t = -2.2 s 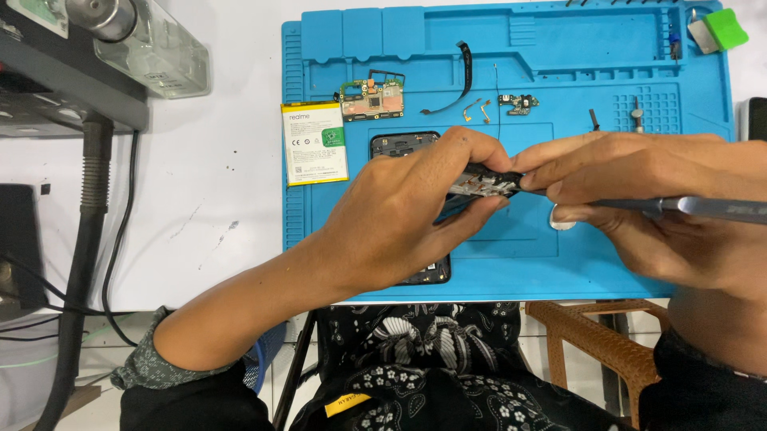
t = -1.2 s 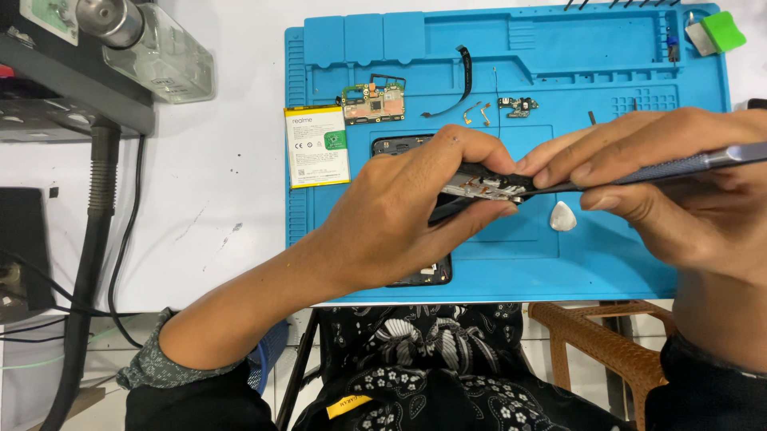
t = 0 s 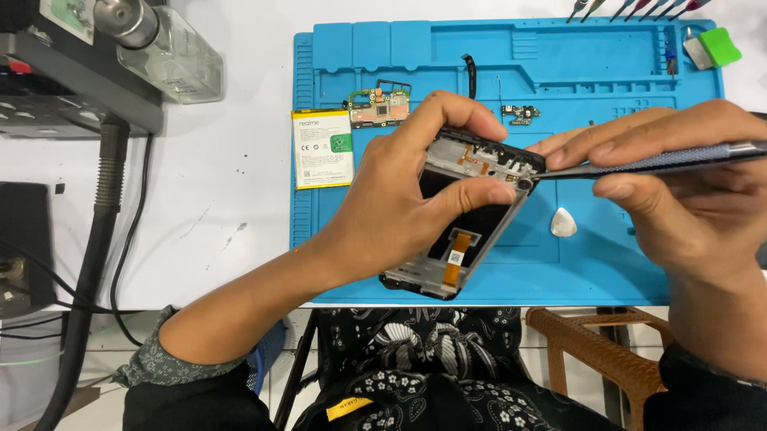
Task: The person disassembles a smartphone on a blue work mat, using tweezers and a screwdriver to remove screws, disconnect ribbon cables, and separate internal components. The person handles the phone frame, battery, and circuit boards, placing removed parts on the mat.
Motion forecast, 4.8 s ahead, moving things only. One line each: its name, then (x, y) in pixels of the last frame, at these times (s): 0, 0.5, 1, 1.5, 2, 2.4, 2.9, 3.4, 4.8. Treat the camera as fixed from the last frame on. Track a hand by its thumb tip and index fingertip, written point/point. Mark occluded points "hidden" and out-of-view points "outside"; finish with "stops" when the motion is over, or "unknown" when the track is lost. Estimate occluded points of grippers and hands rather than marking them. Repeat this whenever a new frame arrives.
phone display frame with orange ribbon cable: (461, 215) (463, 176) (514, 166) (517, 225) (500, 155) (482, 138) (491, 141) (489, 137) (470, 125)
dark-handled metal tweezers: (665, 162) (588, 93) (607, 121) (596, 142) (698, 71) (546, 246) (497, 232) (486, 227) (470, 220)
small round vibration motor: (524, 186) (490, 105) (492, 108) (450, 205) (419, 195) (413, 191) (425, 201) hidden hidden
left hand: (511, 194)/(495, 146) (452, 116)/(449, 98) (458, 111)/(456, 146) (500, 191)/(530, 212) (449, 157)/(513, 131) (444, 133)/(499, 125) (452, 144)/(492, 134) (451, 145)/(496, 127) (426, 132)/(472, 109)
right hand: (608, 184)/(602, 165) (555, 127)/(534, 147) (537, 165)/(545, 167) (545, 179)/(555, 179) (756, 153)/(702, 105) (559, 285)/(526, 265) (491, 250)/(476, 222) (490, 243)/(483, 232) (475, 235)/(467, 218)

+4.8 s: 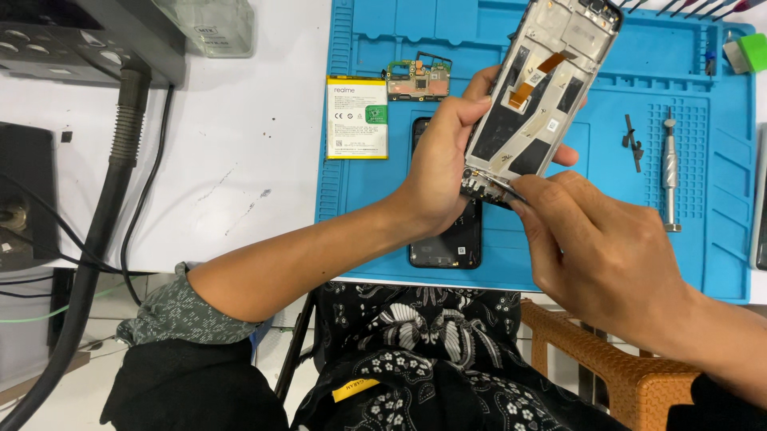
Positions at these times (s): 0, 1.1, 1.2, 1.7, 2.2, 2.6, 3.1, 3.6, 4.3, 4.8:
phone display frame with orange ribbon cable: (539, 98) (545, 96) (547, 99) (551, 99) (552, 103) (556, 108) (558, 108) (555, 101) (554, 96) (440, 23)
dark-handled metal tweezers: (524, 198) (514, 191) (515, 191) (513, 189) (514, 190) (513, 193) (510, 192) (519, 195) (545, 198) (625, 138)
left hand: (492, 101)/(542, 82) (490, 107)/(534, 82) (491, 109)/(539, 82) (492, 107)/(540, 85) (498, 109)/(540, 93) (499, 111)/(546, 90) (504, 112)/(553, 97) (501, 105)/(548, 88) (500, 103)/(545, 82) (392, 5)/outside
right hand: (527, 213)/(521, 194) (544, 199)/(523, 195) (551, 197)/(522, 195) (551, 181)/(524, 191) (553, 188)/(524, 194) (568, 193)/(526, 198) (559, 197)/(519, 194) (530, 202)/(519, 186) (523, 196)/(528, 195) (605, 145)/(612, 131)

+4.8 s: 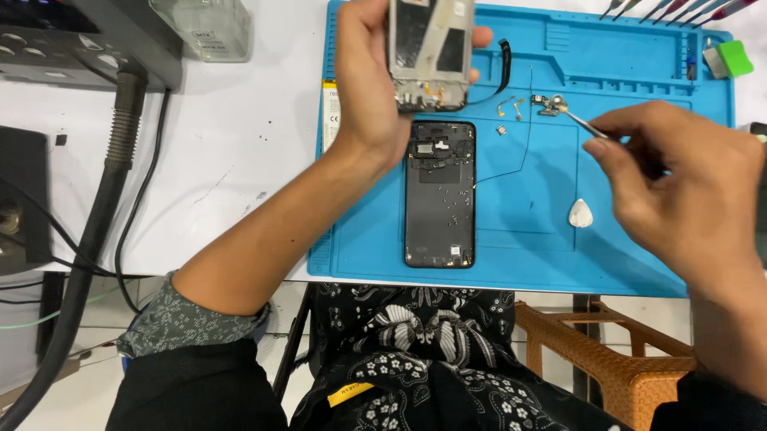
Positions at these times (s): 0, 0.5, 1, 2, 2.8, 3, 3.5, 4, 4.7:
phone display frame with orange ribbon cable: (431, 30) (434, 27) (438, 31) (507, 57) (502, 64) (512, 75) (515, 70) (497, 63) (518, 156)
dark-handled metal tweezers: (609, 140) (520, 134) (507, 141) (610, 131) (580, 162) (575, 179) (571, 180) (558, 177) (657, 75)
small round vibration motor: (562, 108) (485, 113) hidden hidden hidden hidden hidden hidden hidden
left hand: (385, 13)/(460, 8) (390, 11)/(459, 16) (399, 14)/(470, 16) (464, 46)/(532, 28) (444, 49)/(518, 61) (454, 49)/(518, 57) (452, 57)/(506, 56) (440, 51)/(498, 45) (439, 3)/(518, 96)
right hand: (590, 147)/(597, 134) (525, 148)/(506, 123) (517, 158)/(489, 120) (583, 124)/(571, 101) (556, 168)/(554, 158) (550, 182)/(545, 169) (544, 187)/(540, 172) (529, 184)/(529, 171) (622, 86)/(609, 105)

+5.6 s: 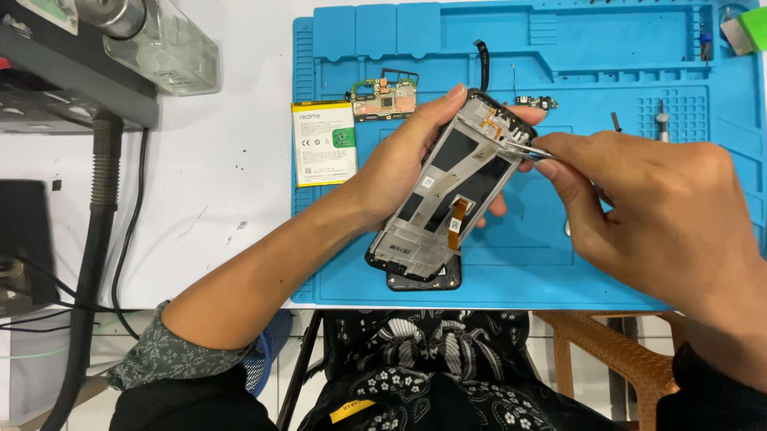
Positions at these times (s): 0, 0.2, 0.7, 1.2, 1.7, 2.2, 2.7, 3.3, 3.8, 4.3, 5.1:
phone display frame with orange ribbon cable: (451, 184) (452, 186) (451, 190) (448, 199) (450, 198) (461, 200) (467, 201) (469, 204) stops
dark-handled metal tweezers: (560, 163) (557, 161) (556, 159) (549, 168) (557, 166) (557, 163) (577, 170) (553, 167) (561, 173) (586, 178) (588, 177)
left hand: (460, 92)/(542, 121) (462, 94)/(543, 123) (465, 101)/(541, 123) (464, 109)/(533, 125) (451, 96)/(536, 119) (445, 104)/(534, 107) (446, 114)/(536, 99) (444, 128)/(542, 99) (450, 135)/(546, 105) (445, 145)/(548, 99) (449, 151)/(550, 101)
right hand: (559, 169)/(545, 155) (557, 168)/(548, 154) (553, 164)/(545, 156) (545, 171)/(548, 161) (538, 171)/(550, 161) (539, 164)/(541, 156) (554, 159)/(554, 149) (537, 172)/(546, 160) (543, 183)/(550, 173) (549, 172)/(565, 164) (550, 173)/(569, 163)

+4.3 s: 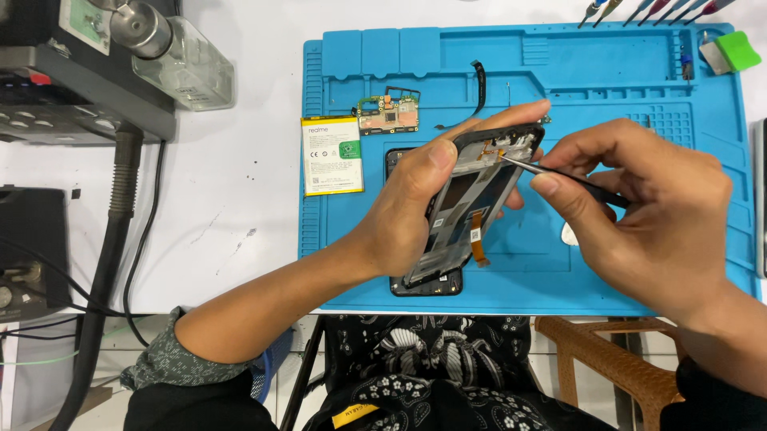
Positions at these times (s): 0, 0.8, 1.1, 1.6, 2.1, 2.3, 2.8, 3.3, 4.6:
phone display frame with orange ribbon cable: (467, 207) (470, 206) (471, 206) (477, 200) (472, 206) (474, 206) (477, 211) (476, 207) (475, 224)
dark-handled metal tweezers: (575, 184) (577, 184) (576, 188) (574, 193) (571, 180) (560, 184) (561, 193) (555, 199) (608, 182)
left hand: (445, 150)/(537, 112) (448, 153)/(539, 114) (455, 166)/(539, 115) (457, 179)/(529, 113) (442, 158)/(524, 106) (446, 164)/(525, 103) (452, 177)/(530, 114) (453, 183)/(529, 113) (446, 149)/(534, 152)
right hand: (541, 179)/(555, 172) (542, 180)/(559, 170) (543, 184)/(564, 180) (548, 186)/(566, 189) (543, 177)/(541, 163) (533, 184)/(535, 168) (527, 192)/(534, 179) (539, 204)/(542, 190) (577, 176)/(576, 158)

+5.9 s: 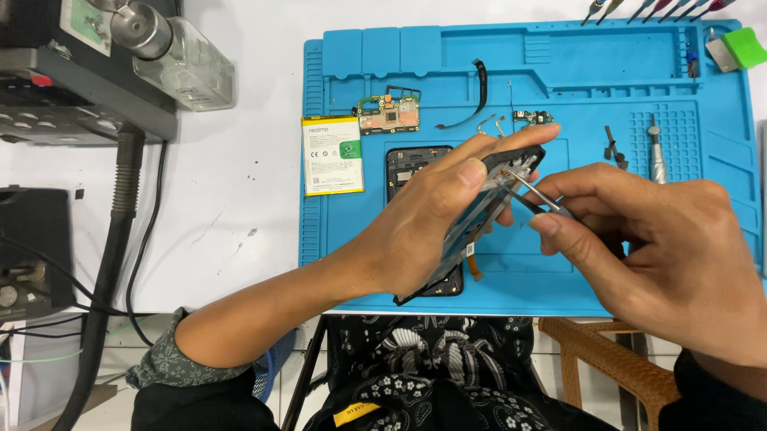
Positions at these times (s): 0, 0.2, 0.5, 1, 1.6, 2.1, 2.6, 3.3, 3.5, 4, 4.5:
dark-handled metal tweezers: (568, 220) (563, 221) (552, 218) (547, 214) (547, 217) (541, 219) (550, 219) (548, 219) (551, 219) (555, 218) (546, 216)
left hand: (481, 170)/(554, 134) (475, 167)/(549, 128) (466, 171)/(543, 126) (461, 168)/(530, 120) (465, 173)/(530, 119) (455, 172)/(524, 119) (457, 179)/(533, 124) (452, 185)/(528, 122) (456, 182)/(531, 126) (462, 170)/(546, 134) (453, 176)/(539, 128)
right hand: (541, 233)/(535, 204) (534, 230)/(532, 199) (524, 226)/(523, 198) (517, 219)/(522, 192) (524, 223)/(528, 198) (518, 219)/(524, 199) (523, 223)/(522, 198) (521, 222)/(523, 196) (521, 223)/(523, 199) (543, 216)/(528, 193) (527, 218)/(526, 193)

